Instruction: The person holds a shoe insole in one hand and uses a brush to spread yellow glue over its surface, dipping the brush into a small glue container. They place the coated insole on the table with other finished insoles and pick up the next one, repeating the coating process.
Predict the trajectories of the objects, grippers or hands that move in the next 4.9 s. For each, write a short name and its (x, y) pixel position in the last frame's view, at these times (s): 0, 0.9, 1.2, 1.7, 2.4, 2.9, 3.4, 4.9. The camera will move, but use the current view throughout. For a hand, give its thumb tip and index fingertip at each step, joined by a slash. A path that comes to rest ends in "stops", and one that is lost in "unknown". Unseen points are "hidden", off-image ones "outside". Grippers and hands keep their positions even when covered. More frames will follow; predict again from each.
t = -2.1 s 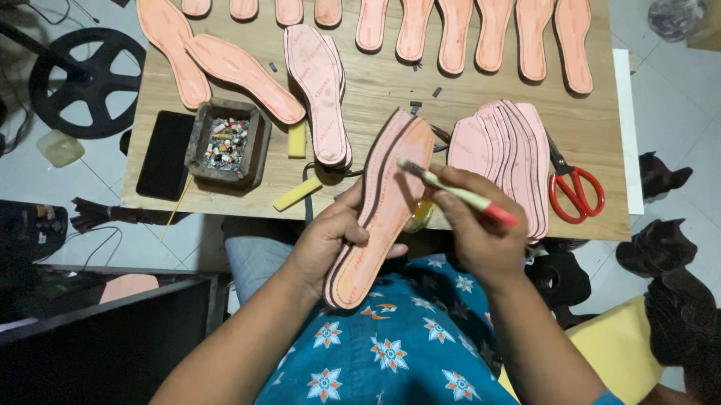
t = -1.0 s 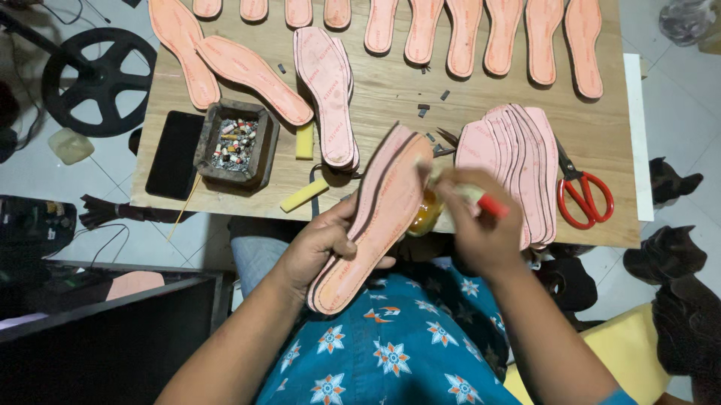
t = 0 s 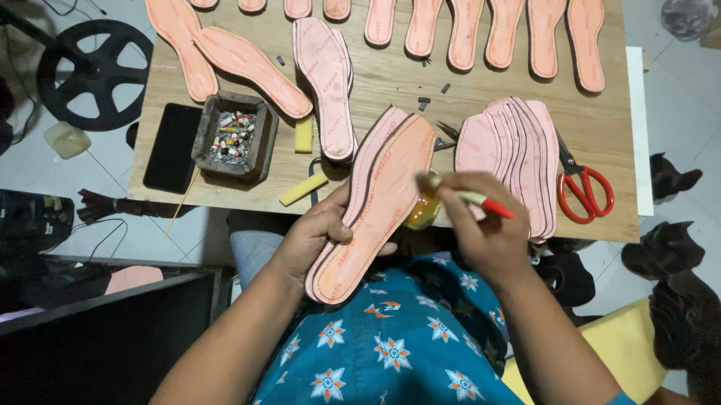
glue brush with red-tipped handle: (464, 195) (395, 276) (423, 265) (444, 193) (429, 108) (338, 71) (324, 64) (672, 213)
pink shoe insole: (377, 208) (363, 165) (348, 159) (360, 194) (290, 204) (255, 221) (246, 219) (329, 71)
pink shoe insole: (358, 186) (339, 146) (322, 144) (335, 179) (262, 191) (224, 208) (213, 206) (302, 61)
stack of dark-edged pink insoles: (327, 88) (327, 88) (327, 88) (327, 88) (327, 88) (311, 86) (300, 88) (614, 197)
left hand: (342, 236)/(378, 173) (340, 195)/(358, 132) (330, 192)/(342, 126) (332, 228)/(360, 165) (270, 240)/(286, 174) (243, 257)/(252, 197) (234, 256)/(241, 199) (337, 94)/(312, 68)
right hand: (447, 198)/(446, 186) (390, 289)/(377, 272) (403, 273)/(399, 255) (428, 198)/(429, 185) (414, 102)/(415, 92) (294, 88)/(343, 96) (282, 85)/(312, 100) (646, 201)/(634, 214)

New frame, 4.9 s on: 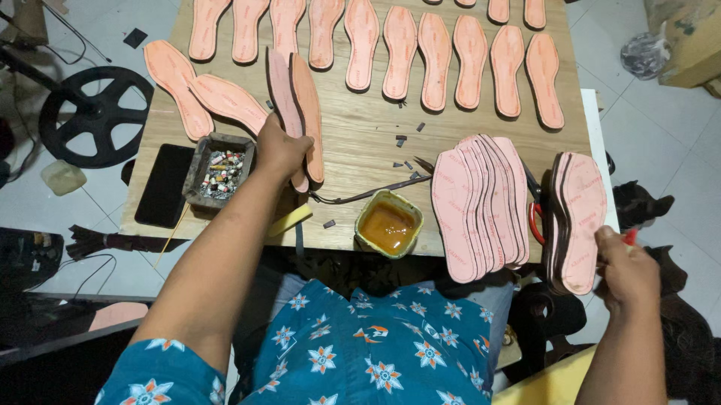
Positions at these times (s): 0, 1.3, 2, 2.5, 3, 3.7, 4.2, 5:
glue brush with red-tipped handle: (629, 237) (434, 228) (420, 250) (447, 229) (395, 224) (451, 241) (416, 248) (412, 253)
pink shoe insole: (309, 116) (297, 130) stops
pink shoe insole: (285, 107) (294, 255) (335, 284) (327, 282) (297, 264) (311, 263) (330, 263) (323, 228)
left hand: (317, 135)/(294, 112) (286, 260)/(312, 216) (343, 288)/(359, 218) (323, 283)/(353, 227) (283, 242)/(316, 224) (297, 275)/(328, 213) (314, 280)/(345, 212) (313, 243)/(321, 181)
right hand: (604, 226)/(597, 239) (422, 237)/(422, 221) (407, 243)/(407, 222) (431, 225)/(429, 210) (390, 232)/(389, 220) (438, 243)/(436, 238) (404, 255)/(405, 244) (397, 263)/(395, 251)

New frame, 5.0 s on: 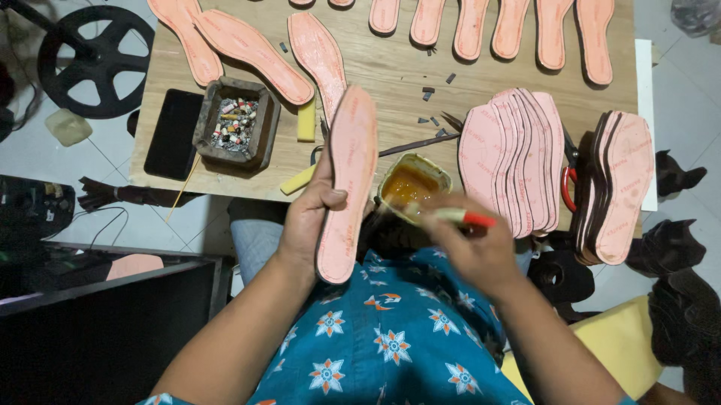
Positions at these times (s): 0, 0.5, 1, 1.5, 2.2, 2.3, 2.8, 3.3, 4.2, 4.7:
glue brush with red-tipped handle: (445, 214) (464, 190) (439, 221) (432, 240) (422, 237) (417, 268) (452, 185) (460, 197) (437, 180) (431, 203)
pink shoe insole: (348, 183) (334, 182) (369, 152) (371, 147) (385, 156) (378, 156) (352, 170) (342, 177) (377, 207) (367, 201)
left hand: (339, 199)/(347, 132) (323, 189)/(330, 126) (360, 169)/(358, 100) (366, 161)/(362, 93) (364, 157)/(374, 106) (356, 146)/(375, 107) (321, 159)/(351, 128) (304, 161)/(339, 132) (360, 214)/(396, 155) (345, 215)/(380, 150)
right hand: (428, 224)/(425, 211) (449, 191)/(456, 177) (423, 232)/(425, 213) (418, 251)/(417, 232) (408, 245)/(406, 228) (397, 272)/(390, 257) (436, 190)/(438, 178) (444, 200)/(450, 182) (417, 185)/(417, 167) (412, 214)/(407, 200)

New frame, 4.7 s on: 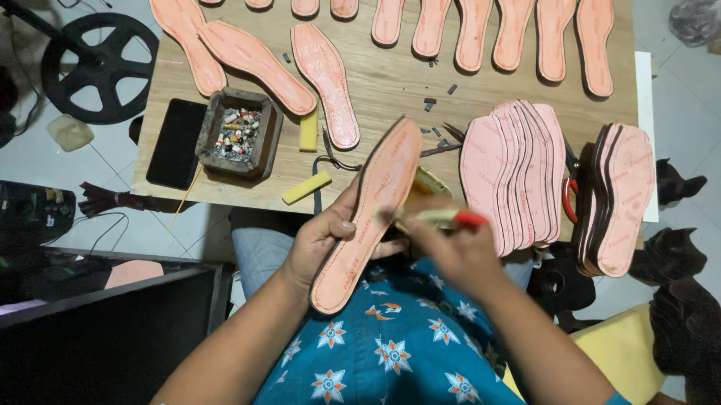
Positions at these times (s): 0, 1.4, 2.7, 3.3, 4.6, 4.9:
glue brush with red-tipped handle: (434, 217) (453, 179) (564, 254) (564, 261) (590, 270) (541, 271)
pink shoe insole: (370, 216) (362, 229) (386, 84) (383, 106) stops
left hand: (349, 230)/(383, 164) (337, 239)/(384, 184) (392, 65)/(391, 53) (355, 90)/(345, 61) unknown
right hand: (415, 228)/(410, 213) (430, 182)/(430, 175) (578, 249)/(550, 241) (575, 256)/(547, 248) (565, 269)/(565, 253) (515, 270)/(544, 248)

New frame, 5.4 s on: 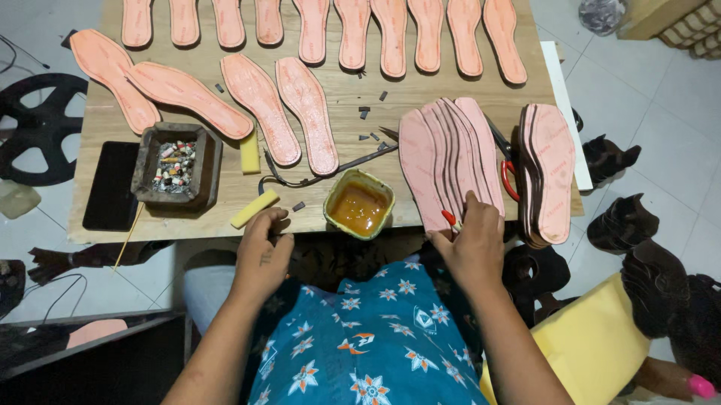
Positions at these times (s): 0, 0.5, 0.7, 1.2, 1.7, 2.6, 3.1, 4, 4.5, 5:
glue brush with red-tipped handle: (451, 220) (468, 221) (398, 262) (406, 203) (411, 233) (367, 233) (330, 231) (396, 197) (413, 187) (422, 170)
fanned bunch of pink insoles: (435, 166) (417, 152) (298, 214) (281, 224) (288, 229) (322, 224) (265, 221) (280, 230) (322, 233) (315, 234)
left hand: (286, 237)/(282, 215) (285, 237)/(280, 205) (305, 244)/(316, 201) (291, 246)/(309, 229) (297, 259)/(314, 229) (316, 267)/(353, 234) (266, 272)/(313, 214) (253, 231)/(285, 212) (319, 269)/(313, 209) (308, 268)/(306, 218)
right hand: (430, 238)/(469, 194) (427, 232)/(437, 201) (372, 278)/(369, 234) (406, 204)/(387, 180) (414, 224)/(398, 193) (456, 200)/(408, 154) (364, 254)/(364, 203) (385, 207)/(386, 190) (405, 200)/(408, 176) (412, 172)/(412, 160)

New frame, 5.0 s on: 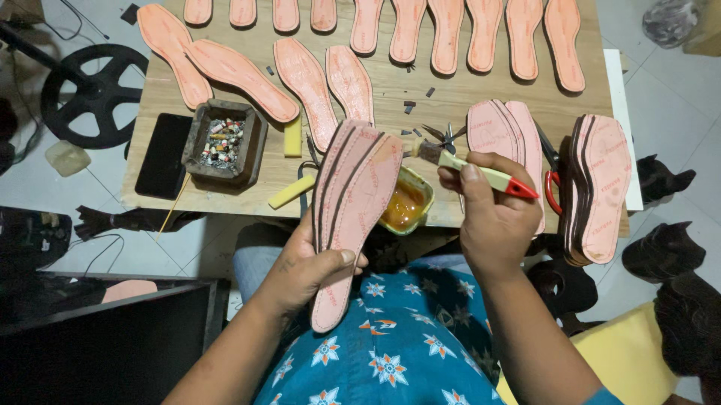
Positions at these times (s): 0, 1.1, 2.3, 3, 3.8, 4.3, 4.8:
glue brush with red-tipped handle: (475, 171) (440, 184) (395, 245) (417, 249) (441, 212) (415, 221) (418, 186)
fanned bunch of pink insoles: (351, 223) (306, 208) (345, 186) (316, 173) (322, 183) (343, 189) (319, 198)
left hand: (348, 255)/(348, 206) (300, 234)/(314, 197) (325, 210)/(345, 171) (307, 207)/(312, 157) (315, 216)/(323, 165) (336, 229)/(343, 176) (312, 233)/(317, 181)
right hand: (464, 172)/(465, 159) (427, 191)/(429, 173) (388, 257)/(383, 242) (407, 258)/(402, 242) (428, 219)/(426, 206) (402, 228)/(401, 217) (402, 191)/(407, 183)

